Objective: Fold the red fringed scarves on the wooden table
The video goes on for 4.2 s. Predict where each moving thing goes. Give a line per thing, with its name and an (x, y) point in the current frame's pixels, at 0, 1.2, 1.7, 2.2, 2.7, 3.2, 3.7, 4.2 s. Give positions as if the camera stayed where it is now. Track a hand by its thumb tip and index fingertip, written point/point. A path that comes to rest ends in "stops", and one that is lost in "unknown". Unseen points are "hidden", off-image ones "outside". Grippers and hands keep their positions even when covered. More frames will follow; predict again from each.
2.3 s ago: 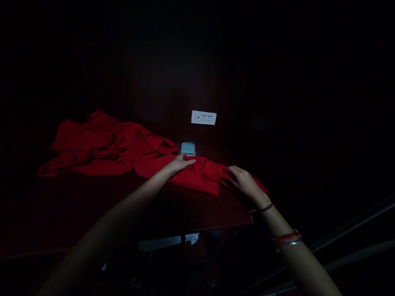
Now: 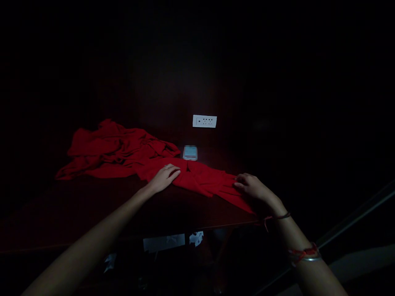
red fringed scarf: (202, 178) (204, 180) (203, 180) (202, 179) (204, 181) (203, 183) (205, 187) (201, 180)
left hand: (180, 172)/(183, 170) (198, 174)/(199, 165) (197, 185)/(196, 166) (190, 178)/(198, 165) (194, 177)/(194, 168) (185, 177)/(186, 168) (194, 182)/(192, 171) (177, 185)/(184, 172)
right hand: (235, 183)/(234, 183) (208, 191)/(208, 191) (212, 190)/(204, 183) (209, 189)/(204, 189) (221, 188)/(223, 175) (232, 183)/(236, 171) (226, 193)/(228, 175) (218, 189)/(213, 172)

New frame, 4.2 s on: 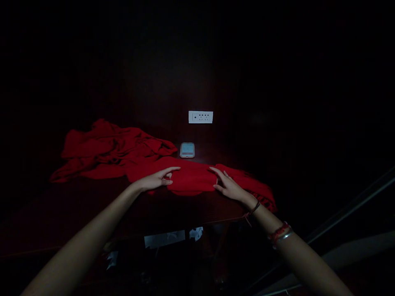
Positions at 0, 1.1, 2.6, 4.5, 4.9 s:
left hand: (173, 183)/(180, 169) (188, 191)/(191, 167) (181, 188)/(186, 168) unknown
right hand: (215, 185)/(210, 168) (238, 175)/(233, 173) (221, 162)/(221, 164) (223, 190)/(221, 190) (224, 189)/(217, 186)

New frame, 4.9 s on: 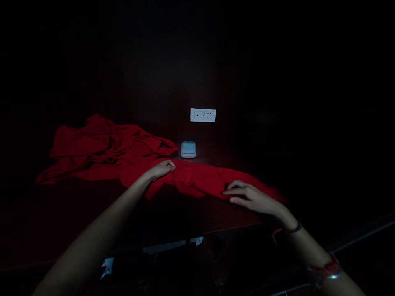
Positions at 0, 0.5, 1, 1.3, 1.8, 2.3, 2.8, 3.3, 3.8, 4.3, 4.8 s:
red fringed scarf: (197, 178) (197, 179) (197, 180) (198, 181) (193, 181) (191, 179) (187, 180) (184, 182) (187, 179) (191, 180) (192, 172)
left hand: (173, 169)/(173, 169) (176, 172)/(174, 175) (178, 169)/(180, 164) (177, 182)/(181, 173) (153, 180)/(160, 171) (151, 180)/(157, 171) (150, 180)/(154, 176) (154, 183)/(157, 183) (174, 184)/(167, 189) (177, 190)/(172, 185) (176, 180)/(175, 168)
right hand: (230, 195)/(221, 191) (221, 164)/(221, 168) (221, 191)/(218, 182) (221, 204)/(217, 189) (247, 193)/(238, 188) (270, 171)/(263, 170) (214, 196)/(211, 183) (218, 186)/(210, 177) (206, 184)/(209, 177) (209, 176)/(212, 168) (210, 173)/(213, 162)

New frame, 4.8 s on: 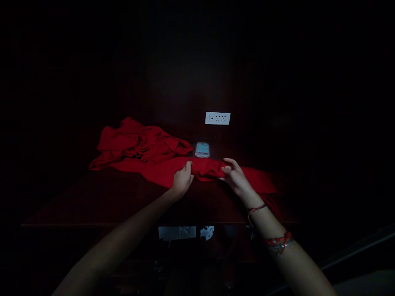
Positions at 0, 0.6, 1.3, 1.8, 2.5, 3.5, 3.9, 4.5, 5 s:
red fringed scarf: (204, 169) (205, 175) (202, 179) stops
left hand: (190, 176)/(190, 165) (190, 177)/(187, 175) (198, 175)/(194, 166) (192, 163)/(190, 160) (190, 174)/(184, 169) (183, 177)/(182, 173) (187, 187)/(184, 171) (182, 187)/(181, 178) (179, 189)/(183, 172)
right hand: (221, 170)/(224, 162) (226, 184)/(230, 172) (205, 188)/(207, 171) (209, 170)/(215, 159) (223, 188)/(224, 173) (225, 188)/(228, 174) (221, 193)/(223, 178) (225, 194)/(224, 182) (227, 197)/(221, 185)

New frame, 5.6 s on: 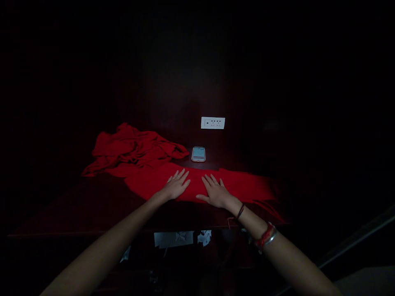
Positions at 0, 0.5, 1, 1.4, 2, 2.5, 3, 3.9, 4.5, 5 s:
red fringed scarf: (197, 184) (193, 185) (190, 181) (191, 182) (192, 184) (193, 185) (197, 185) (195, 186) (199, 187) (201, 187)
left hand: (192, 182)/(191, 173) (171, 189)/(173, 186) (162, 195)/(165, 199) (172, 183)/(171, 187) (175, 179)/(173, 181) (179, 172)/(178, 167) (187, 175)/(180, 169) (185, 171)/(181, 166) (193, 174)/(191, 167) (199, 186)/(194, 171)
right hand: (198, 193)/(202, 176) (195, 203)/(190, 180) (199, 196)/(182, 189) (183, 213)/(176, 202) (202, 200)/(201, 197) (199, 186)/(201, 169) (206, 189)/(210, 174) (200, 169)/(204, 171) (214, 168)/(213, 169) (219, 171)/(216, 168)

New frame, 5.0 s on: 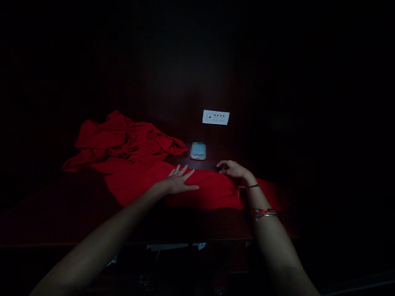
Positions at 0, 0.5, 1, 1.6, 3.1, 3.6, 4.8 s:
red fringed scarf: (200, 188) (200, 188) (200, 187) (200, 187) (194, 185) (192, 183) (188, 182)
right hand: (221, 171)/(218, 167) (227, 175)/(225, 173) (228, 173)/(228, 175) (226, 167)/(221, 161) (238, 184)/(234, 179) (246, 202)/(238, 196) (236, 176)/(235, 176)

